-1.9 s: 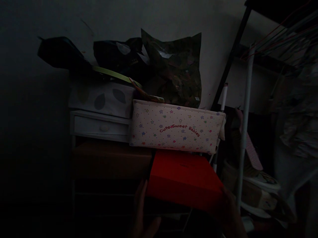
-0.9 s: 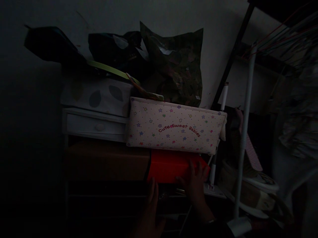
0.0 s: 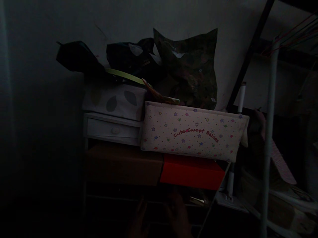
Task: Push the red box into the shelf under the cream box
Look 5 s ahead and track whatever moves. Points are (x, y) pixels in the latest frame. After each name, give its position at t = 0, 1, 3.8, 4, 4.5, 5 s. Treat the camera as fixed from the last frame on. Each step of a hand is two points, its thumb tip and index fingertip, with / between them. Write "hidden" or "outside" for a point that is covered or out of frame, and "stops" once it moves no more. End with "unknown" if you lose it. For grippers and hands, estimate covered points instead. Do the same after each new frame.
left hand: (145, 224)/(146, 201) (146, 207)/(146, 192) (138, 194)/(131, 184) (135, 196)/(131, 187) (142, 198)/(140, 188) (141, 198)/(141, 187)

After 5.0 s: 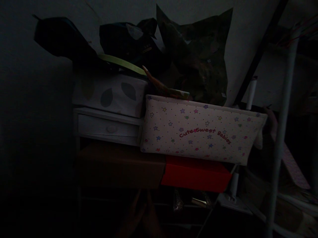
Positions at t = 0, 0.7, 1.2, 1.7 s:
glittery silver shoe: (178, 201) (182, 200) (170, 201) hidden
left hand: (141, 202)/(140, 189) (150, 212)/(151, 205) (164, 216)/(162, 200) (158, 209)/(164, 198)
right hand: (142, 203)/(145, 188) (180, 202)/(177, 187) (176, 205)/(171, 188) unknown

